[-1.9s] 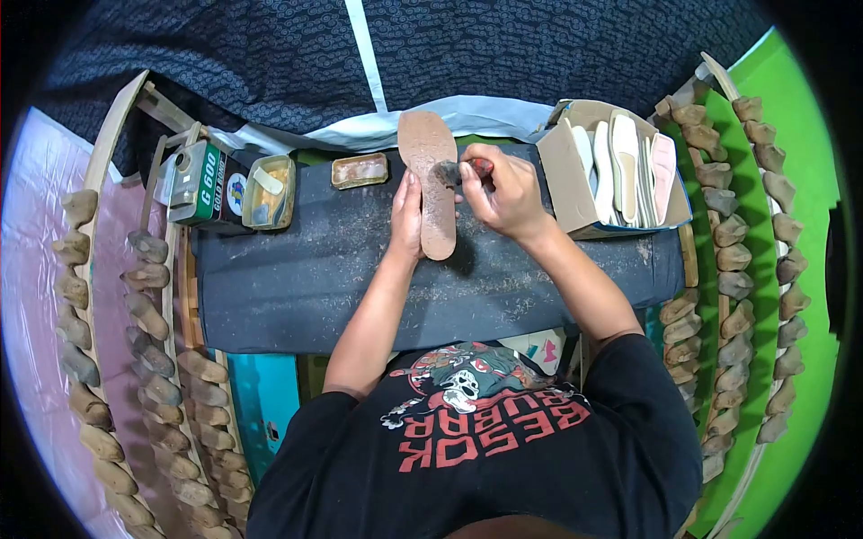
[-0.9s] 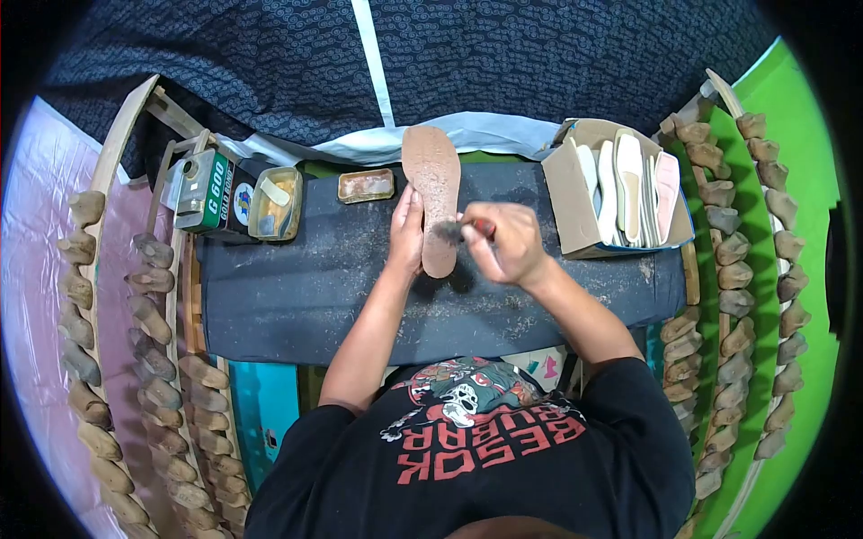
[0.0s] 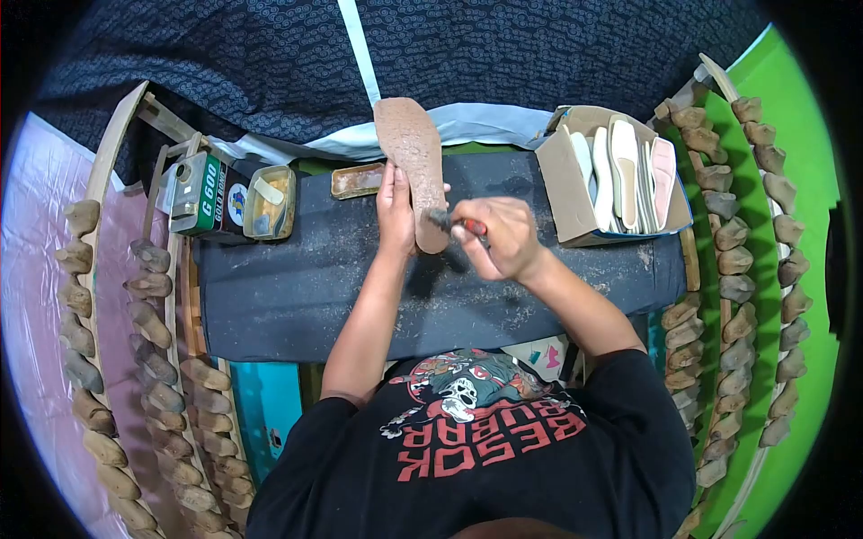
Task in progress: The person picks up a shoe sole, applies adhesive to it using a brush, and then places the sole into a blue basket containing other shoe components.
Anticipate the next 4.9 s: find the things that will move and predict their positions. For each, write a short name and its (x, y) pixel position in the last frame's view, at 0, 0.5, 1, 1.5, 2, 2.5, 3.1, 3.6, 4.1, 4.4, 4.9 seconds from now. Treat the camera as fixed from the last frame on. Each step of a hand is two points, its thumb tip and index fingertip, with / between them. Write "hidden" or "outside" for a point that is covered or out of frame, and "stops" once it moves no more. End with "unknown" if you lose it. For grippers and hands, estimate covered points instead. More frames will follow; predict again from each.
tan shoe sole: (421, 171) (414, 163) (423, 159) (429, 153) (437, 158) (427, 161) (414, 182) (424, 189) (434, 186) (442, 187) (418, 206)
red-handled glue brush: (457, 222) (454, 218) (463, 210) (475, 199) (484, 201) (466, 221) (455, 256) (484, 265) (504, 272) (505, 237) (440, 247)
left hand: (397, 168)/(406, 150) (389, 159)/(401, 140) (397, 152)/(410, 134) (404, 145)/(421, 133) (412, 149)/(428, 137) (402, 153)/(421, 142) (386, 178)/(403, 166) (397, 180)/(412, 169) (405, 178)/(426, 168) (417, 185)/(433, 171) (391, 203)/(406, 189)
right hand: (461, 226)/(461, 218) (454, 222)/(456, 209) (465, 213)/(471, 201) (476, 203)/(485, 190) (486, 201)/(492, 191) (464, 225)/(468, 211) (453, 260)/(456, 245) (487, 287)/(486, 272) (520, 297)/(514, 288) (510, 252)/(511, 240) (444, 259)/(438, 246)

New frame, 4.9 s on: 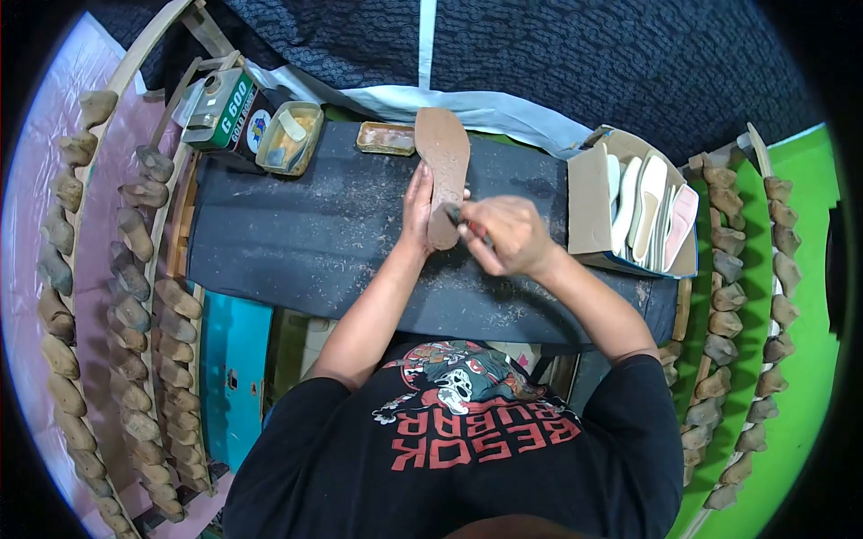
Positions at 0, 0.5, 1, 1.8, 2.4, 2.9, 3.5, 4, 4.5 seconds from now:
tan shoe sole: (446, 177) (366, 209) (334, 206) (338, 211) (370, 208) (422, 235) (449, 284) (374, 326) (311, 427)
red-handled glue brush: (467, 220) (425, 124) (388, 126) (397, 130) (415, 138) stops
left hand: (420, 165)/(437, 157) (345, 205)/(360, 194) (313, 205)/(332, 195) (318, 208)/(339, 196) (349, 203)/(371, 194) (397, 220)/(422, 218) (425, 284)/(445, 267) (320, 372)/(342, 347) (285, 464)/(285, 441)
right hand: (467, 233)/(466, 218) (428, 113)/(430, 113) (379, 114)/(387, 112) (392, 117)/(398, 118) (433, 129)/(429, 137) (476, 181)/(446, 184) (491, 219)/(461, 224) (403, 255)/(380, 264) (314, 381)/(305, 383)

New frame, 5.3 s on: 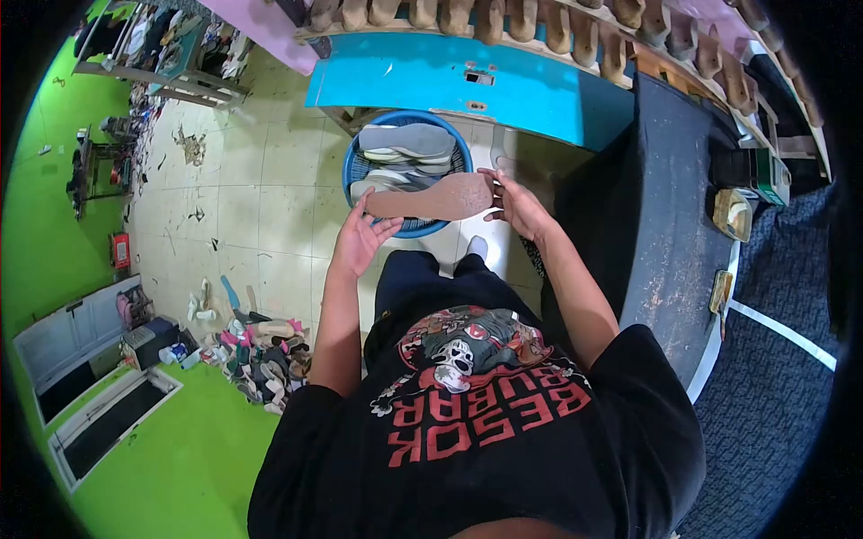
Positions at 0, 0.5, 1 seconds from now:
tan shoe sole: (433, 201) (390, 167) (381, 151)
left hand: (362, 202)/(374, 191) (333, 154)/(343, 148) (341, 134)/(345, 135)
right hand: (499, 171)/(476, 175) (449, 156)/(442, 155) (414, 160)/(419, 156)

